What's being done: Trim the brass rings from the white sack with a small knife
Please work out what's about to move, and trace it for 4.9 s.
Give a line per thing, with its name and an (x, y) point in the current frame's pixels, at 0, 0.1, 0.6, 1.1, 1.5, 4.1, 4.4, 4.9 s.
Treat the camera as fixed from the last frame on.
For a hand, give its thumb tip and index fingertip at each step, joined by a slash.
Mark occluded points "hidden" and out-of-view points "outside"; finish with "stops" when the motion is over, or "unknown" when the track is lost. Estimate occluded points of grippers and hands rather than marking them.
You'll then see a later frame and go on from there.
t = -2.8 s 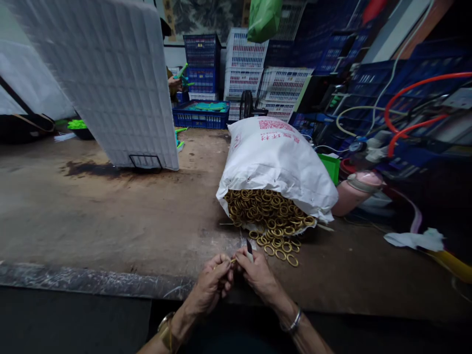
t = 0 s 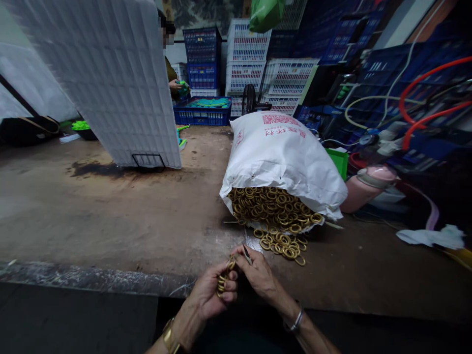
small knife with white-wrapped handle: (248, 257) (248, 257) (247, 265) (248, 262) (241, 272) (251, 263) (257, 263) (258, 258)
left hand: (232, 261)/(231, 267) (233, 263)/(232, 269) (232, 265)/(232, 272) (233, 266)/(234, 274) (231, 264)/(234, 274) (238, 267)/(234, 256) (250, 267)/(246, 265) (248, 266)/(244, 275)
right hand: (235, 253)/(233, 261) (235, 252)/(236, 263) (233, 261)/(232, 264) (239, 257)/(239, 269) (251, 276)/(239, 274) (240, 258)/(238, 267) (248, 258)/(248, 270) (245, 259)/(247, 274)

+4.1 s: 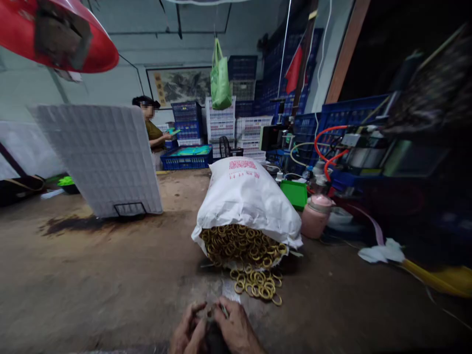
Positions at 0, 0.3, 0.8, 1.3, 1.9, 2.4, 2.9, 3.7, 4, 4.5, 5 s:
small knife with white-wrapped handle: (224, 312) (228, 310) (231, 304) (231, 316) (222, 328) (240, 292) (233, 295) (224, 306) (224, 303) (221, 310) (218, 317)
handful of brass rings: (209, 314) (215, 313) (215, 317) (212, 317) (209, 320) (208, 328) (197, 342) hidden hidden hidden hidden
brass ring: hidden hidden hidden hidden hidden (235, 277) (229, 301) (208, 307) (207, 310) (207, 309) (203, 310)
left hand: (206, 316)/(206, 306) (218, 314)/(216, 314) (216, 313)/(215, 327) (209, 318)/(209, 325) (209, 321)/(209, 333) (208, 321)/(212, 333) (203, 310)/(204, 327) (209, 310)/(210, 320) (208, 306)/(209, 322) (203, 307)/(205, 323) (205, 310)/(204, 327)
right hand: (212, 306)/(211, 320) (219, 305)/(220, 321) (218, 307)/(221, 327) (222, 314)/(217, 317) (229, 337)/(216, 334) (244, 295)/(239, 283) (235, 298)/(232, 293) (213, 301)/(212, 307) (211, 303)/(214, 316) (218, 313)/(214, 319) (226, 322)/(218, 313)

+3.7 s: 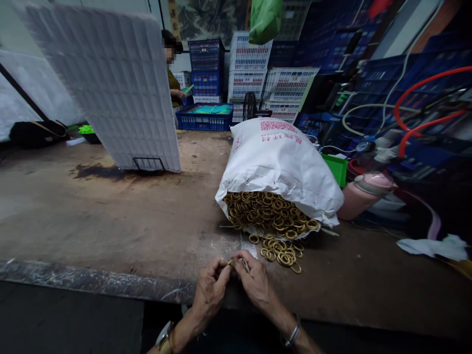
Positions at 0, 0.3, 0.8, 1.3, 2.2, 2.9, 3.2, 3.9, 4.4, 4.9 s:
small knife with white-wrapped handle: (246, 265) (246, 262) (241, 266) (236, 270) (243, 267) (245, 259) (247, 267) (237, 275) (254, 245) (254, 250)
handful of brass rings: hidden hidden hidden hidden (225, 277) (215, 295) (215, 296) (215, 296) (218, 301) (213, 295)
brass ring: (230, 263) (229, 266) (229, 264) (226, 265) (229, 269) (227, 272) (228, 268) (224, 272) (227, 284) hidden
left hand: (232, 266)/(232, 273) (231, 263)/(230, 275) (226, 262)/(227, 275) (228, 266)/(226, 277) (226, 264)/(224, 268) (227, 273)/(226, 277) (227, 270)/(226, 276) (227, 271)/(224, 280) (228, 281)/(229, 278) (220, 269)/(219, 278)
right hand: (236, 258)/(233, 262) (233, 259)/(235, 270) (238, 269)/(233, 272) (244, 275)/(235, 267) (232, 261)/(231, 269) (228, 263)/(228, 267) (236, 262)/(231, 264) (245, 280)/(235, 269) (257, 248)/(254, 241) (255, 254)/(249, 247)

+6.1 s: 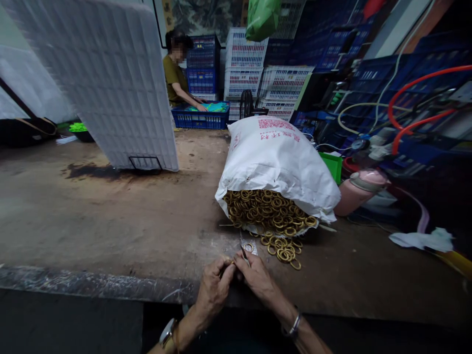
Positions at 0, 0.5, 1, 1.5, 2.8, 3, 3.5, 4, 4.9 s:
small knife with white-wrapped handle: (245, 257) (246, 253) (237, 271) (252, 246) (244, 258) (245, 258) (246, 268) (238, 272) (271, 252)
brass ring: (249, 248) (249, 248) (249, 248) (245, 249) (229, 265) (231, 269) (231, 267) (231, 266) hidden
left hand: (237, 266)/(238, 275) (231, 263)/(231, 275) (232, 266)/(228, 277) (225, 262)/(229, 275) (232, 267)/(230, 273) (233, 268)/(231, 276) (230, 265)/(227, 273) (230, 265)/(227, 273) (228, 271)/(229, 268)
right hand: (235, 256)/(235, 265) (236, 253)/(235, 264) (245, 276)/(232, 271) (251, 248)/(251, 242) (229, 261)/(234, 269) (231, 260)/(235, 270) (238, 265)/(238, 274) (245, 283)/(234, 275) (270, 254)/(268, 248)

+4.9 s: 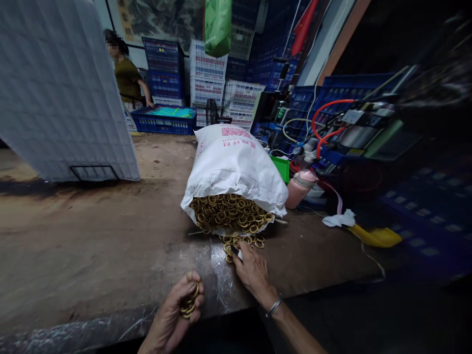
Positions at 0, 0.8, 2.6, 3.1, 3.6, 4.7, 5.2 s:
small knife with white-wrapped handle: (238, 253) (221, 250) (217, 254) (219, 252) (221, 251) (222, 243) (213, 259)
brass ring: (229, 259) (207, 252) (201, 259) (204, 254) (208, 260) (207, 254) (205, 254)
left hand: (196, 283)/(197, 279) (194, 261)/(194, 267) (200, 250)/(196, 252) (202, 247)/(201, 251) (208, 258)/(205, 263) (206, 253)/(206, 262) (206, 255)/(203, 266)
right hand: (237, 255)/(236, 249) (212, 247)/(212, 253) (208, 254)/(203, 243) unknown

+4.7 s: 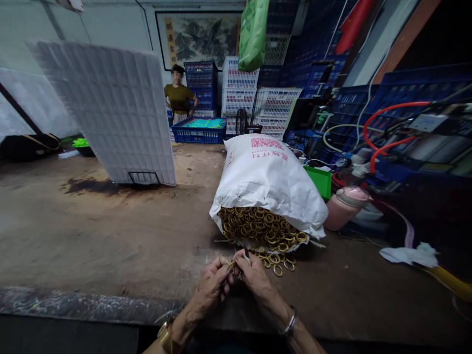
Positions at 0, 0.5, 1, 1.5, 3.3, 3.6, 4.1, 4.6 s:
small knife with white-wrapped handle: (247, 256) (238, 270) (250, 259) (238, 269) (242, 264) (241, 262) (237, 273) (234, 274)
brass ring: hidden hidden (229, 270) (229, 270) (219, 269) (222, 267) (222, 262) (224, 260)
left hand: (231, 263)/(230, 272) (231, 265)/(228, 275) (228, 267)/(225, 278) (207, 259)/(210, 259) (230, 270)/(228, 276) (228, 265)/(226, 277) (226, 263)/(223, 273) (227, 268)/(224, 278)
right hand: (236, 256)/(234, 264) (246, 279)/(234, 272) (253, 266)/(245, 262) (239, 273)/(235, 267) (229, 262)/(231, 269) (228, 261)/(232, 270) (238, 274)/(231, 275) (244, 285)/(229, 271)

